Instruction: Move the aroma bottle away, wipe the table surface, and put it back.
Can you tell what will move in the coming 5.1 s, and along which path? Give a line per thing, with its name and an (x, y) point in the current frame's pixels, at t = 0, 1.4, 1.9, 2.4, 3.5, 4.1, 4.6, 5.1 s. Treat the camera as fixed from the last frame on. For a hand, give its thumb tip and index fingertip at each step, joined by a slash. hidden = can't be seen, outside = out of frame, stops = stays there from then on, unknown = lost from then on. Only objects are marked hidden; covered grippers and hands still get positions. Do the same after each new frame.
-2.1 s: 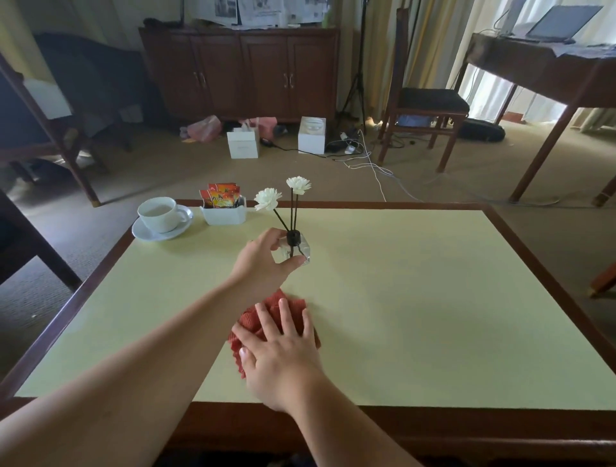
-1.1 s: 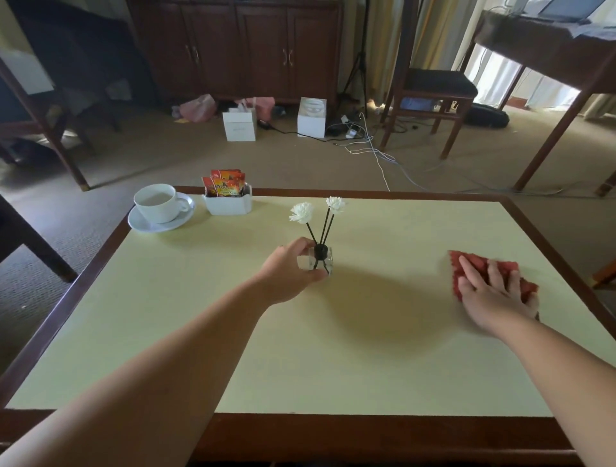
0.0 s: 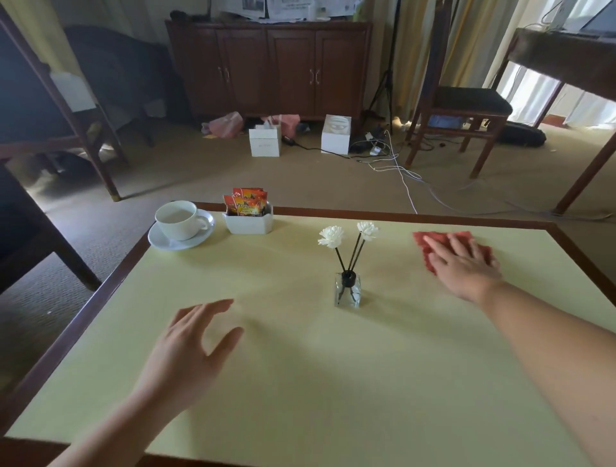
red cleaning cloth: (450, 248) (592, 437) outside (163, 411) (65, 344) (204, 272) (225, 325) (256, 262)
left hand: (241, 329)/(233, 305) (220, 354)/(213, 330) (189, 350)/(189, 334) (60, 388)/(74, 373) (8, 359)/(22, 349) (126, 353)/(133, 332) (120, 357)/(131, 339) (120, 360)/(131, 342)
right hand: (434, 250)/(429, 233) (565, 433)/(546, 387) (574, 442)/(573, 398) (115, 439)/(130, 381) (32, 404)/(24, 371) (191, 286)/(188, 264) (208, 347)/(207, 311) (233, 273)/(237, 252)

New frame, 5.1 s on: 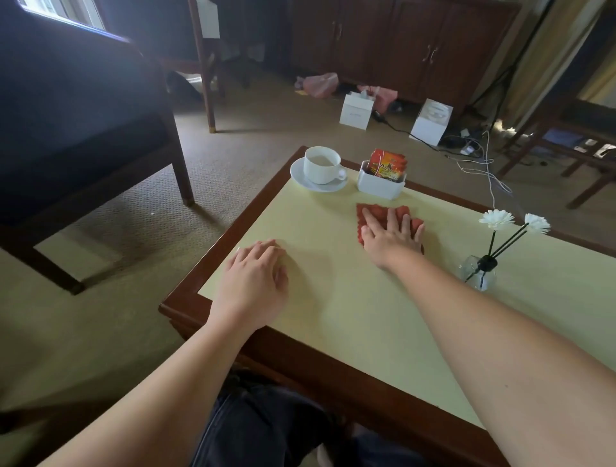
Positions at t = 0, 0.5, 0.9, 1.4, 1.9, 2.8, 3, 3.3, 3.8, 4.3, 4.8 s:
red cleaning cloth: (387, 222) (398, 341) outside (569, 385) (339, 306) outside outside outside (535, 252) outside outside
left hand: (280, 267)/(282, 256) (282, 269)/(283, 255) (287, 271)/(285, 253) (278, 271)/(281, 251) (284, 273)/(284, 256) (565, 385)/(548, 351) (566, 383)/(545, 343) (569, 382)/(542, 346) (569, 390)/(542, 353) stops
right hand: (366, 226)/(368, 209) (387, 363)/(370, 325) (613, 437)/(588, 390) (541, 376)/(538, 345) (313, 315)/(312, 284) outside outside outside (523, 253)/(511, 236) outside outside

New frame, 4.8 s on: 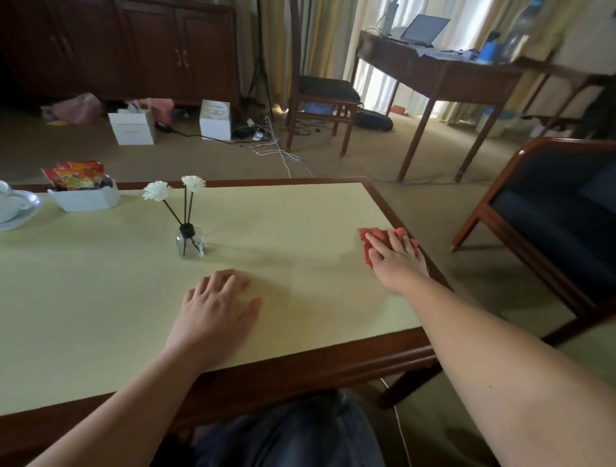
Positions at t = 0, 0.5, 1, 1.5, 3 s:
red cleaning cloth: (385, 245) (427, 301) (311, 318) (91, 340) outside
left hand: (258, 299)/(248, 281) (256, 299)/(245, 280) (218, 295)/(215, 305) (25, 326)/(30, 323) outside
right hand: (375, 246)/(369, 231) (413, 303)/(407, 280) (287, 326)/(287, 295) (49, 371)/(46, 332) outside

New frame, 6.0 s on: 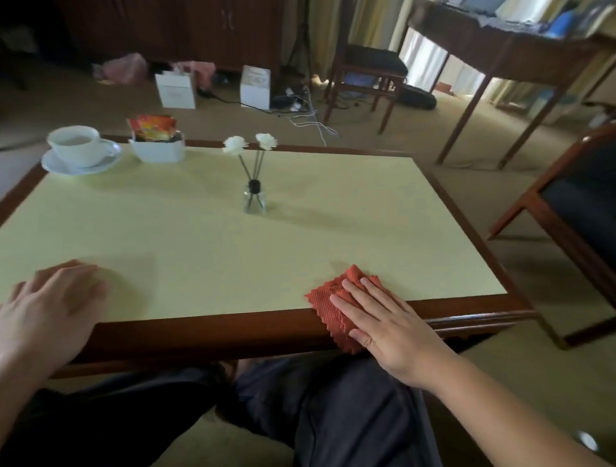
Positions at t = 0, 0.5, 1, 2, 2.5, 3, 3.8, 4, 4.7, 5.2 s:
red cleaning cloth: (346, 304) hidden hidden hidden (457, 234) (276, 245) (364, 236) (351, 216) (335, 167) (347, 207)

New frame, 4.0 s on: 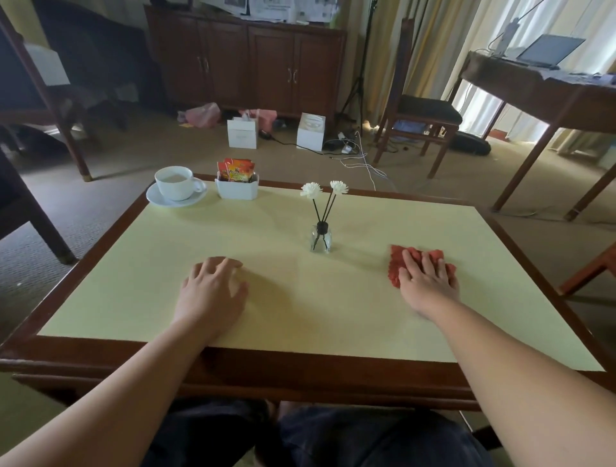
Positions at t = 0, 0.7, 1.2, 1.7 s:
red cleaning cloth: (417, 264) (397, 213) (413, 254) (377, 288)
left hand: (245, 283)/(241, 266) (272, 256)/(268, 241) (272, 258)/(268, 245) (258, 263)/(258, 262)
right hand: (405, 267)/(408, 249) (393, 214)/(390, 203) (403, 258)/(404, 241) (378, 283)/(374, 278)

